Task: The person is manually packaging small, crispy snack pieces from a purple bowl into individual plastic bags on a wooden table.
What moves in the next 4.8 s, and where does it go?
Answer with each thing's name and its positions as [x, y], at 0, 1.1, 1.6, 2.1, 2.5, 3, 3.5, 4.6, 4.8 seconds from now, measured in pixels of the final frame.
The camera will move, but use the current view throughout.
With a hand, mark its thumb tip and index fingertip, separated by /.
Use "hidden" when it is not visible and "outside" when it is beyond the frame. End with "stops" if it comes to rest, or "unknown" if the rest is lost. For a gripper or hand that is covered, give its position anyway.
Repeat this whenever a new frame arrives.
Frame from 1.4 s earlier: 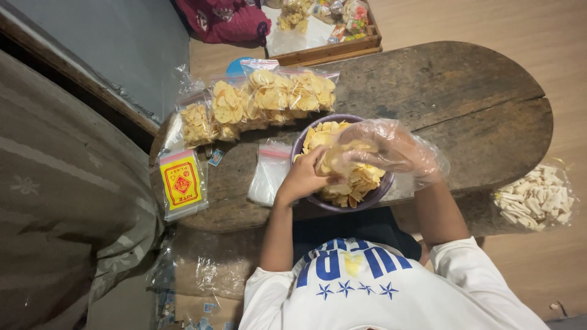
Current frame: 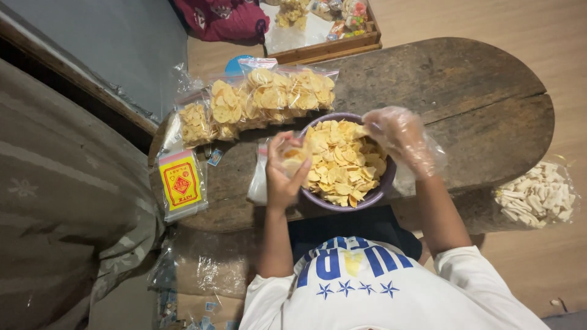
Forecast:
clear zip bag of chips: [293, 159] [310, 152] [320, 153] [326, 153] [324, 154] [325, 154] [324, 154] [329, 165] [330, 156]
handful of yellow chips: hidden [368, 138] [367, 144] [344, 148] [330, 148] hidden hidden hidden hidden
left hand: [314, 162]/[293, 133] [332, 161]/[306, 133] [342, 162]/[319, 133] [345, 168]/[332, 140] [340, 167]/[326, 137] [337, 164]/[322, 136] [339, 162]/[321, 134] [341, 187]/[328, 143] [351, 174]/[330, 165]
right hand: [370, 127]/[369, 122] [364, 135]/[358, 128] [365, 142]/[361, 133] [341, 153]/[338, 141] [329, 152]/[331, 144] [332, 145]/[344, 128] [328, 151]/[335, 141] [341, 149]/[331, 140] [350, 146]/[344, 133]

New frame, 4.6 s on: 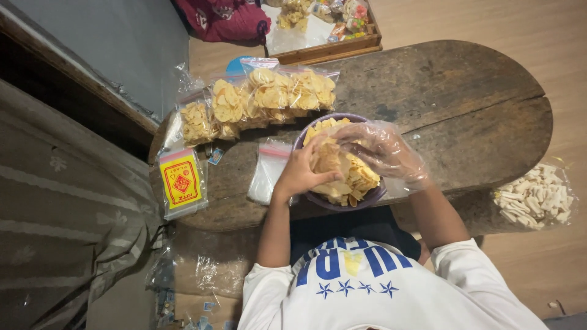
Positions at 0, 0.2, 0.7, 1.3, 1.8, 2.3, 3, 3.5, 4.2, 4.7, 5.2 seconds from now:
clear zip bag of chips: [330, 162] [332, 154] [338, 158] [337, 163] [338, 166] [343, 170] [340, 155] [344, 160] [335, 159] [330, 166] [331, 169]
left hand: [342, 185]/[330, 141] [352, 172]/[332, 163] [352, 178]/[342, 142] [358, 177]/[345, 154] [350, 177]/[345, 160] [355, 185]/[350, 156] [356, 167]/[330, 136] [344, 153]/[343, 138] [329, 159]/[319, 143] [321, 143]/[323, 143] [322, 147]/[322, 146]
right hand: [343, 146]/[333, 137] [352, 143]/[346, 130] [347, 160]/[354, 150] [355, 147]/[349, 137] [357, 151]/[354, 148] [352, 154]/[351, 151] [356, 147]/[362, 149] [347, 154]/[354, 154] [343, 156]/[343, 131] [340, 153]/[344, 150] [339, 153]/[343, 147]

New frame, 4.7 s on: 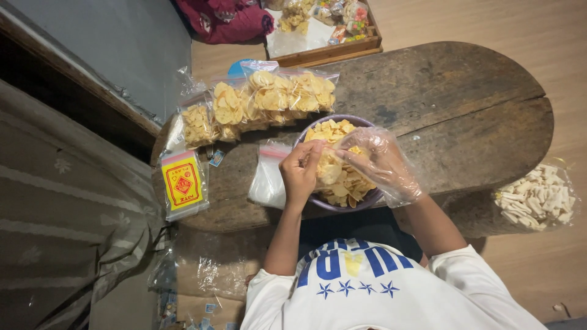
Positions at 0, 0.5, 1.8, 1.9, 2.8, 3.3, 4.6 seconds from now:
left hand: [321, 144]/[323, 144] [322, 148]/[323, 147] [343, 174]/[333, 153] [341, 176]/[334, 154] [345, 175]/[334, 156] [343, 173]/[335, 150] [357, 180]/[335, 142]
right hand: [340, 154]/[344, 151] [340, 154]/[343, 148] [348, 154]/[344, 142] [345, 156]/[341, 142] [341, 153]/[334, 142] [343, 158]/[344, 151] [348, 151]/[347, 149]

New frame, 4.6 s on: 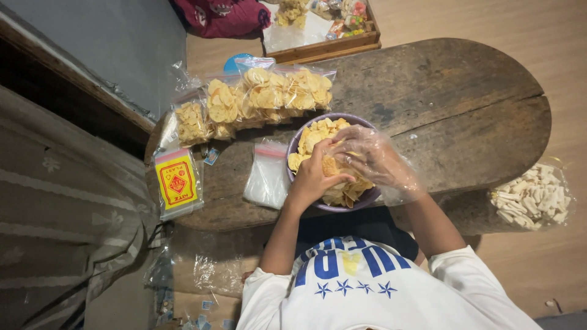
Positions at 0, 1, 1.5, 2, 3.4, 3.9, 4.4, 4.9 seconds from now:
clear zip bag of chips: [337, 170] [334, 172] [332, 172] [329, 174] [233, 101] [225, 93] stops
clear zip bag with pink seal: hidden hidden hidden hidden hidden hidden [269, 171] [256, 175]
left hand: [353, 181]/[331, 142] [323, 147]/[322, 145] [318, 150]/[318, 148] [325, 149]/[325, 149] [251, 121]/[216, 113] [225, 102]/[202, 97] [285, 162]/[268, 153] [259, 166]/[238, 152]
right hand: [345, 152]/[343, 149] [342, 154]/[344, 140] [338, 156]/[339, 143] [332, 155]/[335, 141] [355, 135]/[359, 124] [350, 150]/[353, 138] [345, 155]/[348, 145] [346, 153]/[349, 144]

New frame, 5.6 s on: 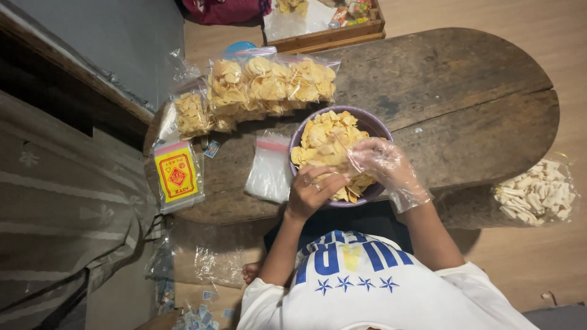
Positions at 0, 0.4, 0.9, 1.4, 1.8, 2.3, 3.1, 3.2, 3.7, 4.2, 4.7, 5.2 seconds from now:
clear zip bag with pink seal: [328, 161] [325, 158] [326, 163] [327, 165] [326, 164] [326, 165] [325, 165] [325, 165] [325, 167] [311, 153] [319, 161] [319, 159]
left hand: [343, 184]/[346, 181] [338, 171]/[335, 166] [331, 167]/[327, 166] [330, 168]/[328, 167] [327, 169]/[326, 168] [327, 169]/[325, 171] [324, 170]/[324, 170] [324, 170]/[323, 171] [322, 174]/[321, 176] [339, 176]/[340, 175] [320, 165]/[307, 149] [300, 159]/[271, 139]
right hand: [359, 155]/[357, 142] [348, 166]/[353, 149] [339, 171]/[342, 159] [337, 171]/[339, 160] [337, 171]/[337, 162] [336, 172]/[337, 163] [338, 173]/[338, 164] [337, 173]/[336, 164] [345, 165]/[343, 157] [335, 175]/[325, 160] [347, 174]/[343, 161] [346, 177]/[352, 176]

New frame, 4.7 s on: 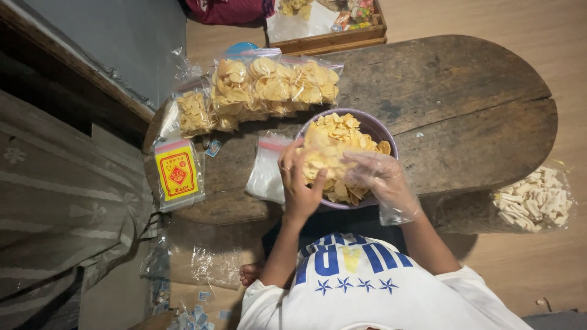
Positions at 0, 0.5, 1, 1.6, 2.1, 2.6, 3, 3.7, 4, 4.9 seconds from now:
clear zip bag with pink seal: [323, 163] [324, 160] [335, 165] [305, 161] [304, 162] [305, 162] [304, 162] [311, 160] [325, 158] [343, 157]
left hand: [324, 167]/[312, 150] [304, 160]/[276, 139] [346, 174]/[350, 145] [318, 171]/[299, 141] [316, 171]/[300, 143] [315, 170]/[300, 143] [312, 170]/[299, 144] [318, 166]/[308, 140] [341, 173]/[324, 136] [357, 170]/[343, 137]
right hand: [351, 176]/[347, 163] [350, 179]/[356, 179] [334, 180]/[334, 162] [346, 175]/[348, 150] [353, 161]/[348, 144] [351, 162]/[350, 149] [356, 148]/[355, 139] [353, 159]/[359, 150] [359, 153]/[366, 139] [351, 150]/[354, 137]

